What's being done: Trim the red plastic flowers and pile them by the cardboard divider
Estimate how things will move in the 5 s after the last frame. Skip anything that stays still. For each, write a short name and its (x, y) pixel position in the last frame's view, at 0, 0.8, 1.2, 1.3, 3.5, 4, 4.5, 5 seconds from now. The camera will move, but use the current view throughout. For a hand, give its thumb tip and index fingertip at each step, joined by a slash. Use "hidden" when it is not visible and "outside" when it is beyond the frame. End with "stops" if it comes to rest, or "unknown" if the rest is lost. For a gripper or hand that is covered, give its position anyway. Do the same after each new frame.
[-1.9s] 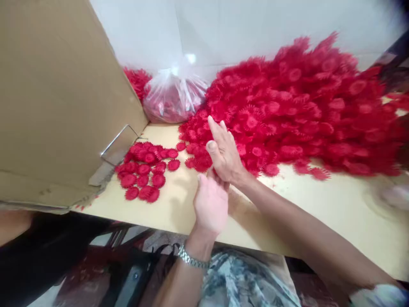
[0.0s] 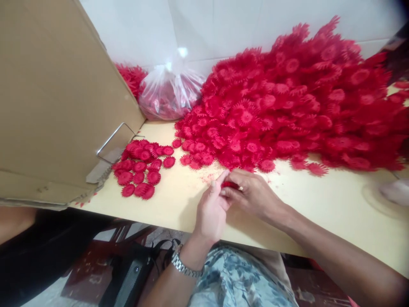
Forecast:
stack of red plastic flowers: (229, 185) (221, 184) (211, 186) (210, 184) hidden hidden hidden hidden
left hand: (216, 176)/(231, 170) (215, 184)/(220, 175) (211, 184)/(215, 174) (210, 183)/(212, 173) unknown
right hand: (224, 188)/(223, 191) (221, 186)/(228, 189) (223, 180)/(221, 186) (220, 175)/(220, 184) (162, 181)/(164, 145) (169, 176)/(165, 144) (184, 161)/(182, 141) (188, 149)/(189, 129)

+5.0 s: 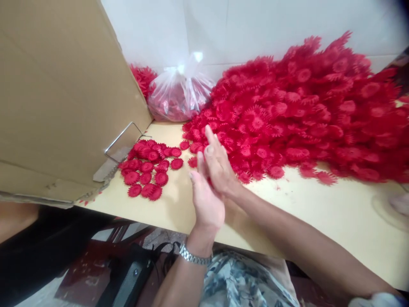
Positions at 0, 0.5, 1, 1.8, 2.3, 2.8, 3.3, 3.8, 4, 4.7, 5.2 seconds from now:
stack of red plastic flowers: hidden (209, 185) (211, 185) (205, 193) (221, 192) (234, 193) (236, 197) (230, 194) (230, 192) (236, 191) (235, 188)
left hand: (190, 167)/(207, 149) (191, 174)/(202, 167) (215, 188)/(215, 173) (210, 186)/(210, 183) (221, 187)/(225, 185) (227, 186)/(237, 189) (235, 193)/(243, 192) (230, 190)/(234, 193) (226, 187)/(231, 189) (234, 188)/(239, 187) (231, 184)/(236, 178)
right hand: (206, 152)/(204, 131) (215, 171)/(210, 167) (213, 183)/(217, 190) (229, 161)/(224, 158) (221, 199)/(226, 189) (230, 195)/(232, 196) (239, 188)/(237, 196) (271, 154)/(263, 154) (250, 169)/(248, 157) (245, 176)/(244, 187) (246, 177)/(244, 165)

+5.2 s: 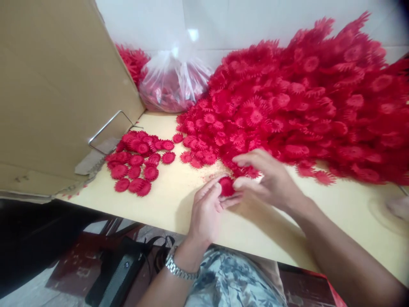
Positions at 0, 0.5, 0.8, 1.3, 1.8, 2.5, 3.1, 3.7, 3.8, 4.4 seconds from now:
left hand: (221, 183)/(227, 175) (229, 187)/(238, 184) (226, 188)/(232, 188) (228, 187)/(238, 190) (231, 189)/(235, 191) (231, 191)/(234, 196) (228, 188)/(235, 185) (224, 189)/(232, 183) (224, 189)/(232, 182) (218, 186)/(225, 186)
right hand: (238, 175)/(237, 162) (232, 180)/(231, 188) (273, 147)/(267, 143) (227, 189)/(230, 194) (253, 167)/(246, 175) (253, 159)/(249, 164) (224, 194)/(226, 188) (227, 188)/(228, 190) (229, 185)/(227, 188) (249, 164)/(247, 170)

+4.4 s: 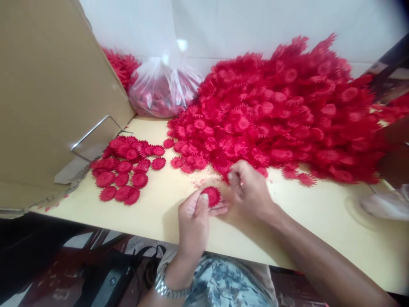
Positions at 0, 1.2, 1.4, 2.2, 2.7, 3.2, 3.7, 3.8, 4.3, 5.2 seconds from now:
stack of red plastic flowers: (210, 197) (218, 192) (220, 192) (222, 192) (219, 193) (219, 200) (212, 203) (210, 204) (218, 198) (213, 201)
left hand: (209, 192)/(215, 192) (216, 191)/(221, 195) (214, 191)/(218, 201) (221, 198)/(228, 198) (214, 195)/(218, 187) (219, 199)/(225, 187) (213, 200)/(218, 195) (212, 199)/(217, 197) (215, 199)/(223, 194) (212, 196)/(217, 199)
right hand: (238, 169)/(236, 175) (229, 181)/(231, 192) (242, 171)/(241, 181) (217, 196)/(218, 198) (216, 197)/(212, 196) (220, 191)/(215, 192) (243, 167)/(240, 172) (268, 149)/(263, 153) (212, 202)/(217, 202) (259, 158)/(255, 152)

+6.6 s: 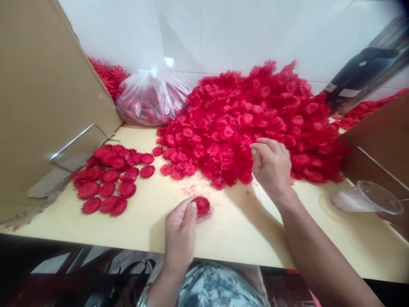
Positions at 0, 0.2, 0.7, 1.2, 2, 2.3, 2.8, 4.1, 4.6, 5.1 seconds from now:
left hand: (197, 201)/(201, 201) (202, 199)/(208, 198) (203, 204)/(211, 201) (195, 203)/(205, 206) (201, 203)/(210, 199) (200, 205)/(208, 201) (196, 203)/(204, 205) (200, 204)/(208, 205) (196, 204)/(205, 208) (192, 205)/(199, 211)
right hand: (254, 151)/(249, 152) (219, 186)/(220, 180) (206, 202)/(205, 205) (200, 204)/(202, 208) (202, 208)/(204, 204) (205, 205)/(202, 209) (202, 204)/(201, 204) (205, 202)/(202, 207) (204, 203)/(199, 203) (253, 151)/(247, 152)

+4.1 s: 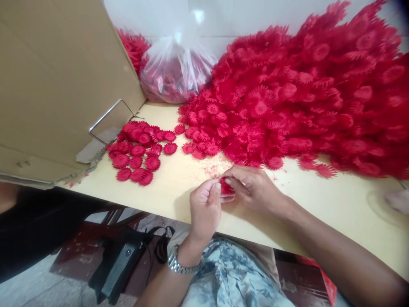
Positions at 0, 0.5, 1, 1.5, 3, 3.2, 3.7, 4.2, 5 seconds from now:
stack of red plastic flowers: (226, 187) (222, 186) (219, 188) (233, 182) (227, 184) stops
left hand: (222, 182)/(230, 183) (219, 182)/(227, 186) (215, 182)/(221, 189) (226, 180)/(237, 182) (217, 179)/(223, 186) (219, 178)/(224, 186) (233, 185)/(238, 183) (228, 182)/(232, 185) (225, 182)/(229, 185)
right hand: (228, 180)/(224, 185) (226, 181)/(221, 181) (292, 128)/(283, 130) (226, 184)/(231, 187) (307, 115)/(300, 123) (269, 142)/(266, 139) (234, 178)/(233, 186) (233, 182)/(232, 178) (265, 157)/(261, 145)

